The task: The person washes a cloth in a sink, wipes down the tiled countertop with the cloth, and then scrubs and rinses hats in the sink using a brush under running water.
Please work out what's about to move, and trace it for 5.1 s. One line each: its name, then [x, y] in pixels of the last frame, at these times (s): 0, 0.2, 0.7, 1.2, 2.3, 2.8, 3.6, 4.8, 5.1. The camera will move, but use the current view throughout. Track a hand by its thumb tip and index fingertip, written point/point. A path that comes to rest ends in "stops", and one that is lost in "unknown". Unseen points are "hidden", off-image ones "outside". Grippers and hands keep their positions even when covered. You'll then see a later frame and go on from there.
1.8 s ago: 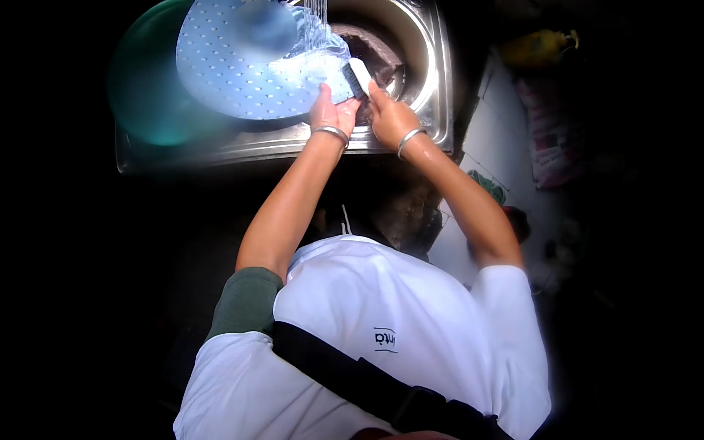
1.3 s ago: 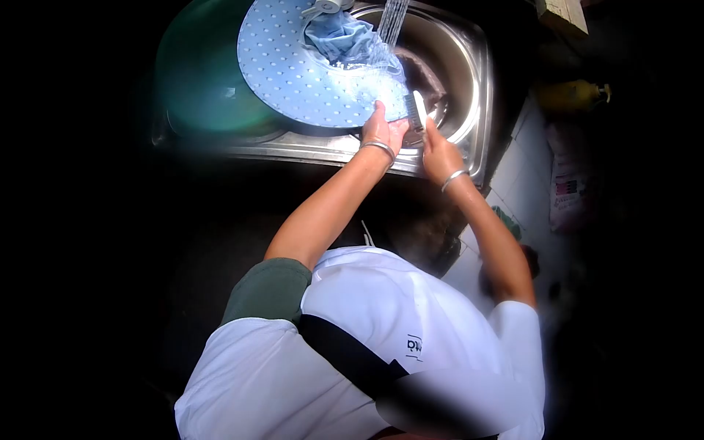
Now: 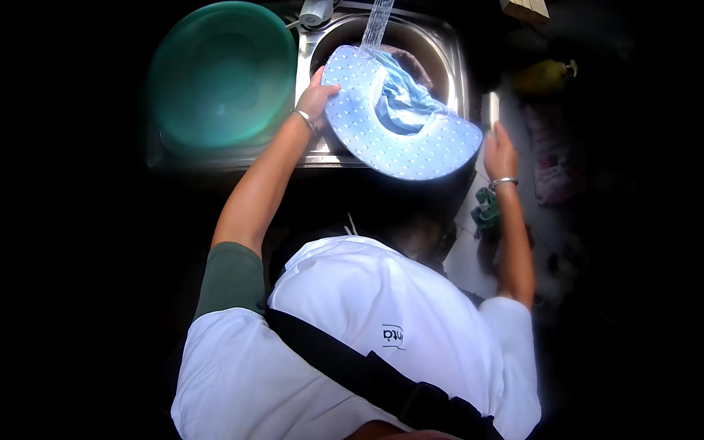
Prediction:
light blue patterned sun hat: [396, 119] [399, 117] [392, 120] [394, 120] [370, 101] [383, 103] [371, 107] stops
white scrub brush: [491, 112] [373, 85] [346, 59] [354, 58] [402, 76] [365, 102] [365, 118] [404, 112] [442, 103]
left hand: [340, 89]/[331, 69] [344, 93]/[341, 63] [341, 104]/[345, 72] [345, 105]/[349, 78] [331, 116]/[346, 96] [346, 110]/[344, 104] [338, 120]/[342, 114] [367, 128]/[370, 118] [357, 124]/[363, 113]
right hand: [491, 135]/[500, 120] [402, 115]/[391, 96] [370, 82]/[354, 67] [380, 76]/[364, 67] [413, 120]/[421, 84] [398, 147]/[383, 114] [392, 165]/[383, 133] [419, 153]/[421, 125] [449, 135]/[453, 115]

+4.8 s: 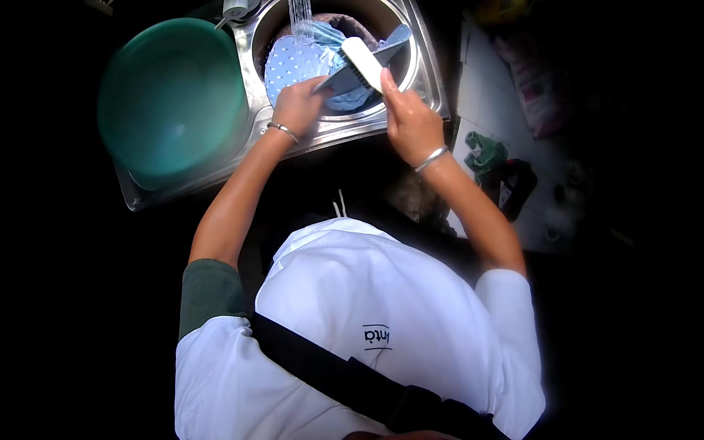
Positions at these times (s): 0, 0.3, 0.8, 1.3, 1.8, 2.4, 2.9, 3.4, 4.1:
light blue patterned sun hat: [328, 68] [328, 68] [322, 63] [324, 62] [309, 68] [306, 72] [315, 71] [306, 71] [292, 78]
white scrub brush: [362, 64] [404, 46] [311, 27] [291, 59] [316, 38] [311, 49] [371, 39] [353, 69] [324, 48]
left hand: [327, 91]/[327, 79] [315, 90]/[319, 77] [296, 69]/[294, 65] [287, 80]/[294, 63] [285, 78]/[292, 66] [286, 85]/[289, 74] [291, 90]/[289, 78] [336, 84]/[330, 76] [276, 88]/[275, 77]
right hand: [390, 105]/[384, 73] [420, 78]/[419, 56] [346, 53]/[332, 31] [345, 80]/[321, 56] [362, 66]/[340, 39] [355, 78]/[336, 53] [387, 68]/[386, 47] [379, 110]/[372, 78] [352, 88]/[346, 57]

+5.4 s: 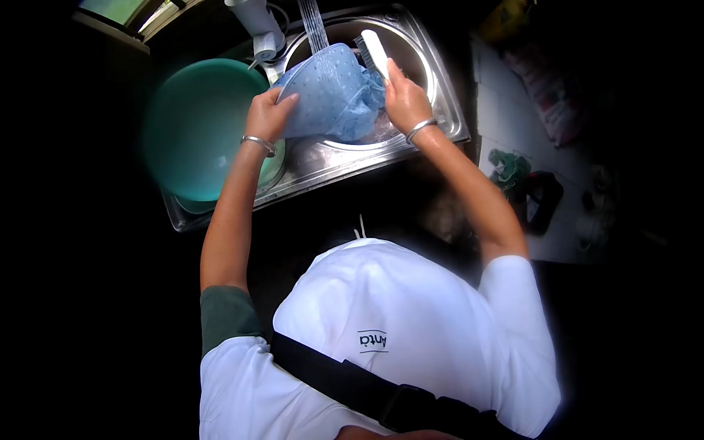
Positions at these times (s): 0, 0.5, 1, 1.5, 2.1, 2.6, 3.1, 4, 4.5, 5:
light blue patterned sun hat: [328, 93] [315, 92] [329, 82] [334, 66] [340, 67] [347, 66] [345, 66] [332, 88] [294, 118] [317, 103]
white scrub brush: [374, 55] [368, 68] [373, 57] [358, 28] [352, 4] [373, 101] [404, 105] hidden hidden [537, 142]
left hand: [295, 97]/[293, 97] [291, 74]/[295, 76] [274, 55]/[287, 53] [363, 95]/[354, 73] [353, 75]/[347, 80] [314, 53]/[326, 52] [303, 49]/[310, 47] [290, 93]/[303, 90] [256, 139]/[268, 136] [312, 122]/[317, 119]
right hand: [388, 82]/[390, 60] [370, 93]/[377, 78] [349, 97]/[375, 85] [344, 47]/[363, 51] [369, 37]/[356, 10] [405, 138]/[390, 112] [422, 139]/[414, 114] [451, 105]/[459, 75] [353, 114]/[353, 98] [355, 113]/[340, 91]

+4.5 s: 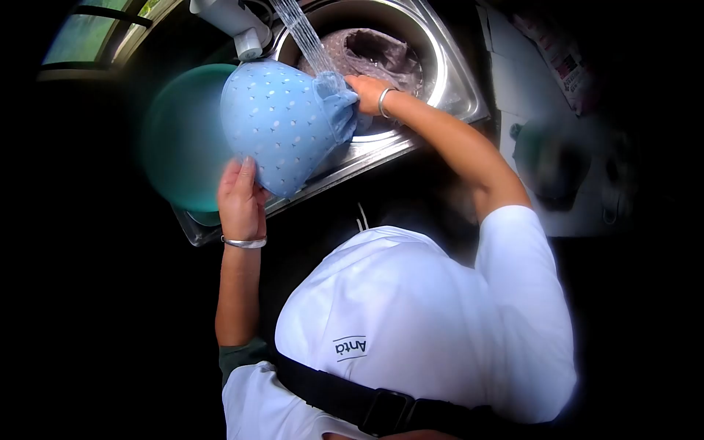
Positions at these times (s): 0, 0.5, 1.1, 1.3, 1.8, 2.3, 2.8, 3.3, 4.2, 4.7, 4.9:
light blue patterned sun hat: [286, 123] [312, 93] [288, 114] [303, 115] [282, 109] [274, 111] [219, 137] [146, 230] [183, 246] [220, 233] [226, 233]
left hand: [246, 158]/[259, 152] [303, 128]/[309, 123] [254, 161]/[259, 153] [285, 159]/[287, 151] [253, 159]/[257, 152] [248, 151]/[250, 141] [152, 170]/[162, 148] [115, 276]/[125, 245] [194, 181]/[139, 138] [180, 161]/[188, 152] [192, 165]/[188, 152]
right hand: [350, 106]/[347, 88] [352, 102]/[333, 82] [344, 112]/[332, 91] [340, 122]/[326, 107] [336, 122]/[327, 86] [339, 119]/[330, 103] [328, 100]/[327, 100] [182, 103]/[180, 95] [162, 188]/[158, 155] [157, 148]/[172, 139] [163, 176]/[175, 152]

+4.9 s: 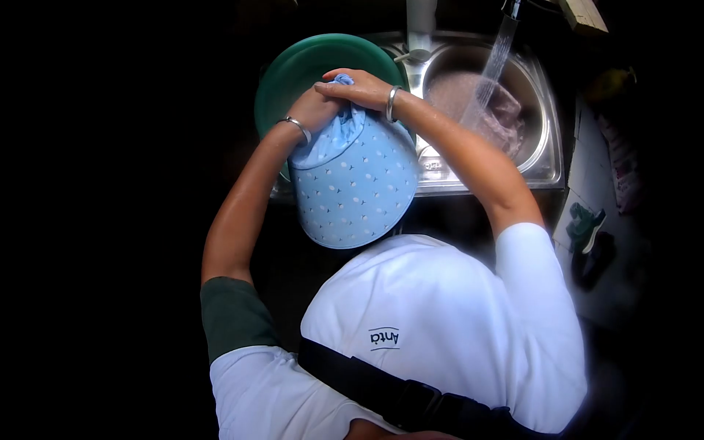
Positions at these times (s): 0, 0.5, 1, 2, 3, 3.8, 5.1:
light blue patterned sun hat: [352, 170] [337, 145] [333, 156] [299, 169] [347, 98] stops
green plastic basin: [330, 101] [330, 101] [330, 101] [415, 66] [397, 50] [396, 59] [373, 63]
left hand: [347, 99]/[339, 88] [351, 98]/[329, 68] [343, 94]/[332, 76] [295, 122]/[281, 115] [398, 71]/[414, 27] [491, 115]/[496, 95] [519, 100]/[526, 89]
right hand: [319, 88]/[325, 81] [314, 51]/[318, 61] [316, 43]/[314, 63] [439, 62]/[438, 60] [460, 21]/[470, 16] [519, 115]/[516, 84] [521, 114]/[511, 96]

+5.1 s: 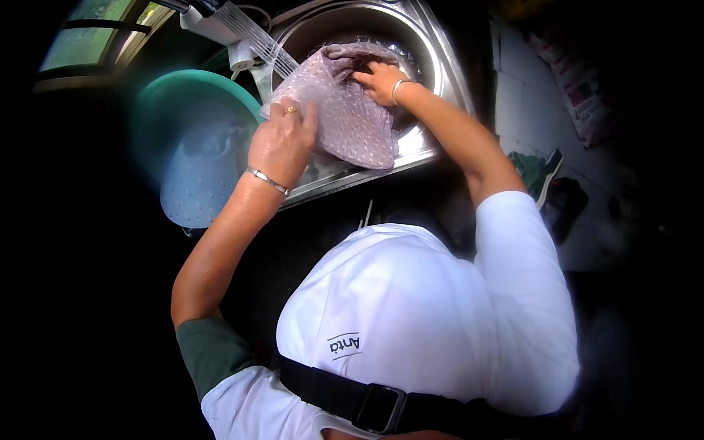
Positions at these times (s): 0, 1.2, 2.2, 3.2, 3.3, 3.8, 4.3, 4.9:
mauve patterned sun hat: [339, 104] [340, 107] [341, 109] [323, 116] [314, 126] [309, 137] [338, 99] [342, 98]
left hand: [294, 132]/[306, 106] [374, 157]/[364, 157] [379, 147]/[365, 148] [391, 153]/[366, 152] [385, 148]/[360, 150] [231, 72]/[223, 73] [243, 78]/[231, 68] [219, 68]/[209, 72]
right hand: [369, 91]/[353, 75] [359, 102]/[345, 82] [355, 110]/[339, 92] [348, 73]/[350, 72] [348, 87]/[349, 95] [391, 131]/[373, 124] [396, 140]/[375, 135] [390, 142]/[377, 139]

